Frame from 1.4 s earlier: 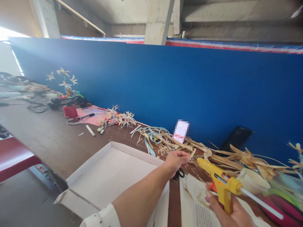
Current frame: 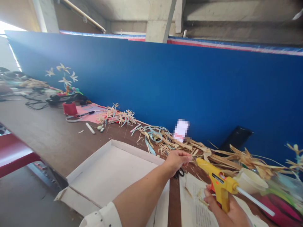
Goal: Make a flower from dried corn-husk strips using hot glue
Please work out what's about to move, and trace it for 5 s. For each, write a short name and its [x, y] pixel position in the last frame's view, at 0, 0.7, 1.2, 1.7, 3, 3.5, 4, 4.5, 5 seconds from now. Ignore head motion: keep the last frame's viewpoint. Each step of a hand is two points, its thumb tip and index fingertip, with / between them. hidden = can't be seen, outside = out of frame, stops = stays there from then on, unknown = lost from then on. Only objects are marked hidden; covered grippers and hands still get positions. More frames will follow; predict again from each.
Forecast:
yellow hot glue gun: [220, 181] [221, 181] [220, 181] [220, 182] [252, 194] [248, 207] [247, 213] stops
small corn-husk flower piece: [194, 155] [193, 155] [193, 155] [193, 155] [193, 155] [194, 157] [195, 158] [194, 161] [196, 162]
left hand: [194, 157]/[191, 158] [193, 158]/[191, 158] [194, 158]/[191, 158] [194, 158]/[191, 159] [194, 157]/[191, 158] [195, 160]/[191, 159] [194, 161]/[192, 161] [194, 163]/[193, 162] [193, 164]/[192, 164]
right hand: [206, 190]/[209, 188] [207, 191]/[211, 189] [207, 192]/[211, 191] [207, 191]/[210, 191] [232, 206]/[234, 197] [238, 206]/[237, 207] [233, 174]/[231, 173] [200, 160]/[198, 158] [198, 160]/[198, 160]

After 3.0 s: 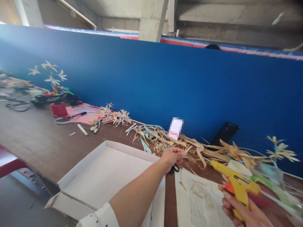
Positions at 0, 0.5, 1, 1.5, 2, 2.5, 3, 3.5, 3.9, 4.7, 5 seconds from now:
yellow hot glue gun: [238, 182] [235, 194] [234, 200] stops
small corn-husk flower piece: [187, 151] [187, 152] [189, 153] [188, 156] [189, 157] stops
left hand: [188, 153]/[185, 154] [188, 155]/[185, 155] [188, 156]/[186, 157] [188, 158]/[187, 158] stops
right hand: [221, 194]/[223, 186] [227, 194]/[226, 196] [222, 165]/[221, 165] [193, 155]/[192, 153] [192, 155]/[191, 155] stops

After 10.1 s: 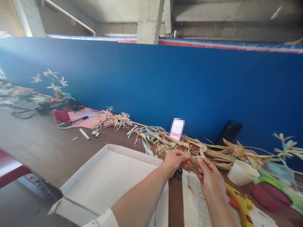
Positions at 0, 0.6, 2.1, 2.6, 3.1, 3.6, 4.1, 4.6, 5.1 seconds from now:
left hand: [192, 155]/[188, 158] [190, 156]/[188, 158] [193, 158]/[189, 158] [192, 157]/[188, 158] [190, 159]/[189, 159] [191, 160]/[189, 160] [195, 162]/[193, 160] [197, 163]/[194, 162] [198, 163]/[195, 162]
right hand: [197, 158]/[199, 157] [195, 157]/[196, 156] [197, 159]/[197, 157] [202, 158]/[202, 157] [203, 158]/[205, 152] stops

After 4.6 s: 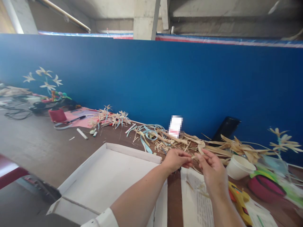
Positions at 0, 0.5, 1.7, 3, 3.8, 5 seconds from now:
right hand: [198, 154]/[202, 149] [199, 154]/[203, 149] [200, 153]/[202, 149] [198, 155]/[198, 151] [193, 156]/[194, 152] [197, 154]/[197, 154]

